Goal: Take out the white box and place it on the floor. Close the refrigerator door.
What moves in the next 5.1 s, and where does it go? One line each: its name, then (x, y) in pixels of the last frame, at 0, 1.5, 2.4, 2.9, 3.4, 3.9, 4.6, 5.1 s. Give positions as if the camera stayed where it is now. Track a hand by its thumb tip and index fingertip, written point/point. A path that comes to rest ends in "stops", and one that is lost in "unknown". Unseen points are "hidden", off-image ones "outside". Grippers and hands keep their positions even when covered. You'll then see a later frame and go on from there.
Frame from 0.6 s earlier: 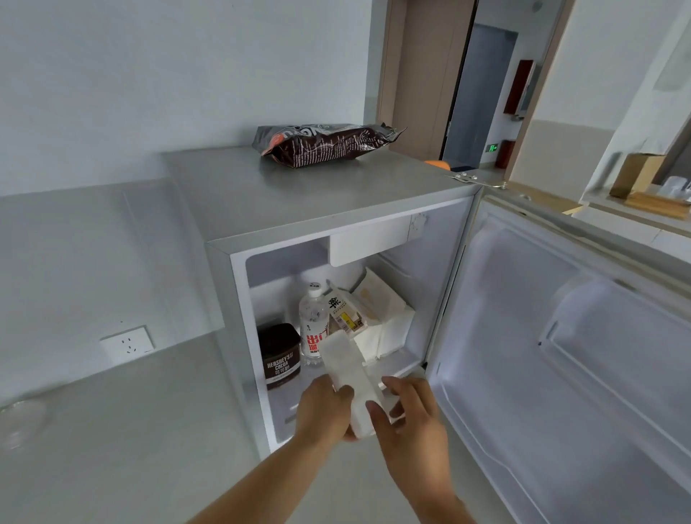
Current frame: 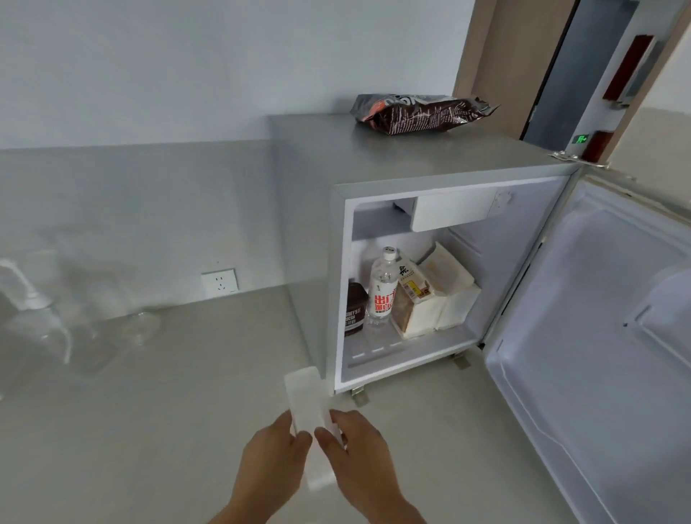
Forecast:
white translucent plastic box: (312, 423) (168, 397) (139, 389) (139, 389) hidden hidden hidden hidden
mini refrigerator door: (602, 346) (602, 346) (602, 346) (602, 346) (602, 346) (602, 346) (602, 346) outside
left hand: (298, 430)/(308, 427) (141, 391)/(154, 401) (221, 354)/(211, 330) (331, 239)/(313, 190) (367, 205)/(367, 171) (363, 207)/(369, 168) stops
right hand: (319, 426)/(319, 414) (177, 411)/(181, 400) (271, 378)/(274, 367) (410, 382)/(410, 367) (535, 464)/(538, 451) outside/(583, 513) outside outside

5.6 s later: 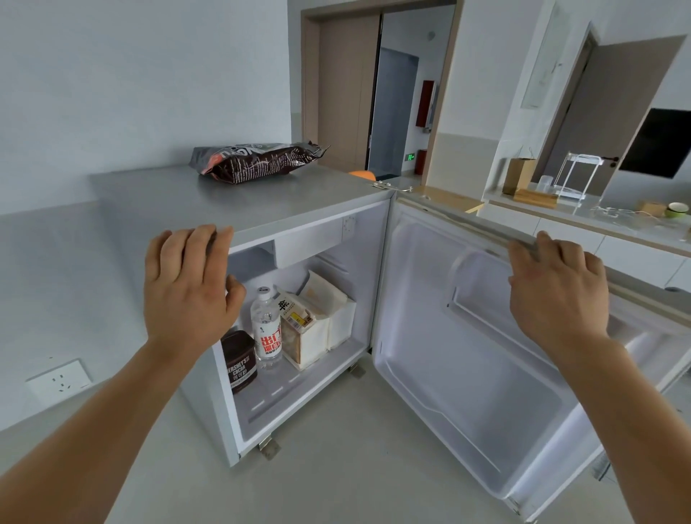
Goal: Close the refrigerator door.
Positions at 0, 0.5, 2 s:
mini refrigerator door: (507, 346) (491, 354) (333, 371)
left hand: (218, 266)/(212, 225) (220, 269)/(213, 227) (180, 254)/(202, 233)
right hand: (529, 288)/(527, 256) (511, 291)/(506, 255) (288, 306)/(287, 273)

